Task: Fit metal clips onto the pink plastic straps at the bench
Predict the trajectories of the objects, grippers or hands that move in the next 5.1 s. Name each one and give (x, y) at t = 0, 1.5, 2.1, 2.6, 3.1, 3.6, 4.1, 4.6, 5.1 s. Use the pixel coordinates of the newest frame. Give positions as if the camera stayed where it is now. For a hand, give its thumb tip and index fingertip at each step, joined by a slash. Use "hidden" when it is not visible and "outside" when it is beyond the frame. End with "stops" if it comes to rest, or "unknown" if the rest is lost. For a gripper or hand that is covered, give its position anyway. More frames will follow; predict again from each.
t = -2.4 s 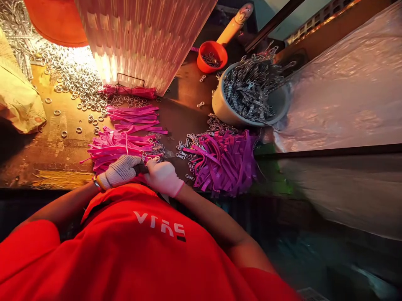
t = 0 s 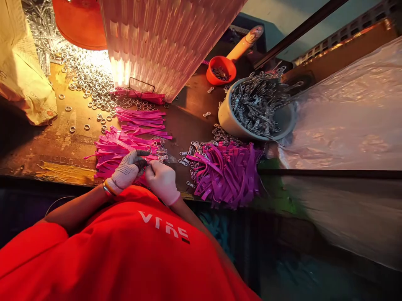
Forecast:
pink plastic strap: hidden (147, 151) (146, 162) (139, 168) (139, 147) hidden hidden hidden hidden
metal clip: (147, 161) (149, 154) (148, 163) (143, 169) (156, 158) hidden hidden hidden hidden
metal clip: hidden hidden hidden hidden hidden hidden (145, 149) (141, 157) (173, 146)
left hand: (149, 162)/(149, 156) (151, 159)/(145, 165) (146, 171)/(144, 173) (140, 170)/(138, 175) (130, 144)/(129, 139) (142, 147)/(142, 136) (146, 151)/(143, 137) (145, 155)/(141, 151) (163, 132)/(162, 133)
right hand: (147, 167)/(144, 170) (155, 160)/(152, 157) (153, 166)/(150, 161) (141, 172)/(146, 170) (156, 158)/(160, 158) (195, 142)/(195, 143) (145, 153)/(146, 147) (143, 161)/(141, 163) (171, 149)/(166, 154)

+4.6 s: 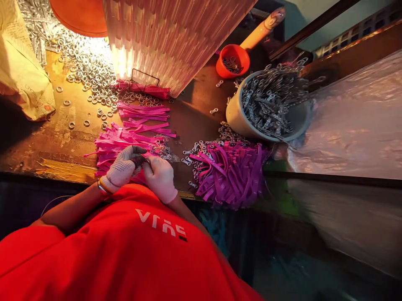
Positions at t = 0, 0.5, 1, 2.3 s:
pink plastic strap: hidden (154, 123) (156, 125) (141, 148)
metal clip: (143, 158) (177, 147) (170, 147) (150, 167)
left hand: (148, 158)/(143, 152) (167, 129)/(165, 130) (170, 124)/(167, 127) (147, 174)/(145, 178)
right hand: (146, 163)/(143, 164) (175, 150)/(170, 154) (171, 151)/(166, 146) (153, 171)/(153, 163)

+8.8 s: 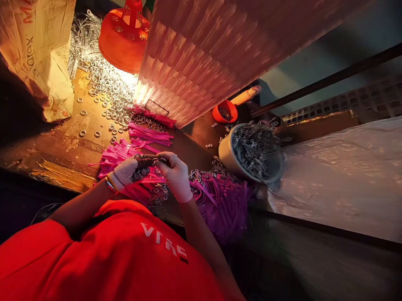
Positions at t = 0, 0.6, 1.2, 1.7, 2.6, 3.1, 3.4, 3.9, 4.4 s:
handful of metal rings: (141, 171) (140, 166) (136, 167) (139, 171) (137, 169) (143, 178) (147, 181) (147, 182) hidden
metal clip: (155, 160) (162, 158) (155, 160) (152, 163) (159, 161) (158, 165) (159, 171) (157, 175) (186, 178)
left hand: (154, 161)/(157, 161) (150, 157)/(153, 153) (141, 146)/(149, 159) (146, 158)/(148, 164) (148, 154)/(151, 162) (160, 173)/(153, 175) (160, 174)/(154, 177) (160, 178)/(152, 180) (174, 157)/(173, 155)
right hand: (156, 162)/(156, 158) (163, 156)/(164, 155) (156, 160)/(156, 159) (152, 163)/(151, 159) (163, 160)/(161, 158) (160, 165)/(158, 162) (158, 174)/(155, 174) (155, 180)/(155, 183) (189, 180)/(181, 184)

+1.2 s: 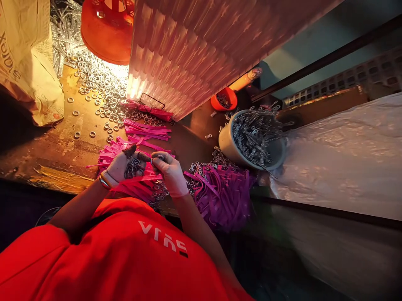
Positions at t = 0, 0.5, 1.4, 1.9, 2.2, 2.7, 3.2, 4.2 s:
pink plastic strap: hidden hidden hidden hidden hidden hidden (158, 143) (159, 154)
handful of metal rings: (134, 167) (137, 171) (135, 169) (141, 178) (146, 181) (146, 182) hidden hidden
metal clip: (152, 159) (149, 162) (156, 160) (156, 163) (157, 169) (156, 173) (186, 173) (164, 158)
left hand: (136, 145)/(146, 158) (143, 157)/(146, 163) (145, 153)/(149, 160) (159, 171)/(151, 174) (158, 172)/(153, 175) (159, 177)/(151, 179) (172, 152)/(171, 150) (162, 165)/(160, 167)
right hand: (153, 159)/(153, 157) (149, 162)/(148, 158) (160, 159)/(158, 156) (158, 163)/(155, 161) (157, 173)/(153, 173) (154, 179)/(154, 181) (189, 175)/(181, 179) (167, 161)/(162, 158)

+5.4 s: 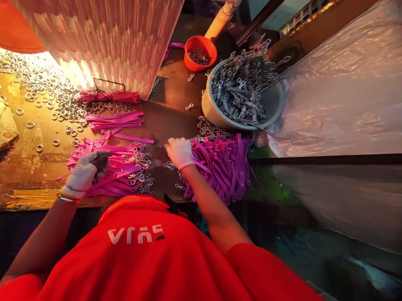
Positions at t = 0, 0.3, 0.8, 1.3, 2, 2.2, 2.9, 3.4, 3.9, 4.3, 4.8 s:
pink plastic strap: (135, 139) (135, 139) (135, 139) (135, 139) (135, 139) (135, 139) (131, 138) (130, 143) (127, 164) (127, 167) (120, 153)
handful of metal rings: (99, 170) (130, 171) (129, 178) (134, 182) (132, 183) (128, 178) (124, 162) (122, 151) hidden hidden hidden
metal clip: hidden (178, 149) (178, 146) (134, 161) (131, 166) (135, 167) (165, 144) (139, 144) (129, 163) (130, 167) (137, 156)
left hand: (109, 159)/(113, 156) (139, 163)/(144, 159) (141, 172)/(146, 162) (139, 183)/(148, 164) (134, 186)/(142, 180) (133, 178)/(136, 176) (152, 141)/(152, 142) (136, 141)/(135, 145) (127, 176)/(127, 178) (132, 170)/(128, 176) (106, 150)/(107, 148)
right hand: (165, 147)/(169, 147) (180, 145)/(182, 144) (179, 144)/(177, 142) (136, 169)/(133, 167) (135, 168)/(133, 166) (137, 169)/(141, 169) (165, 145)/(160, 150) (143, 147)/(136, 145) (134, 165)/(131, 160) (130, 170)/(134, 165) (139, 157)/(143, 156)

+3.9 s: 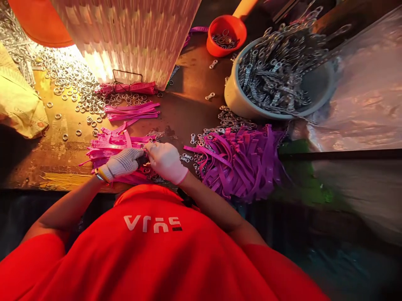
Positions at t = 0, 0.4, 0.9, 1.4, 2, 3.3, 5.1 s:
pink plastic strap: (142, 151) (142, 154) (135, 141) hidden hidden hidden hidden
pink plastic strap: hidden hidden hidden hidden hidden (134, 116) (155, 176)
handful of metal rings: hidden hidden hidden (132, 153) (132, 160) (120, 149) hidden
metal clip: (144, 150) (145, 153) (151, 145) hidden hidden hidden hidden
metal clip: hidden hidden hidden (189, 138) (137, 144) hidden (144, 154)
left hand: (142, 162)/(143, 164) (147, 156)/(143, 162) (122, 136)/(123, 135) (142, 138)/(148, 141) (145, 148)/(140, 152) (124, 135)/(126, 133) (145, 158)/(142, 163)
right hand: (149, 151)/(146, 148) (145, 157)/(149, 152) (153, 145)/(157, 145) (188, 138)/(188, 138) (146, 151)/(135, 147) (131, 119)/(133, 120) (147, 157)/(147, 153)

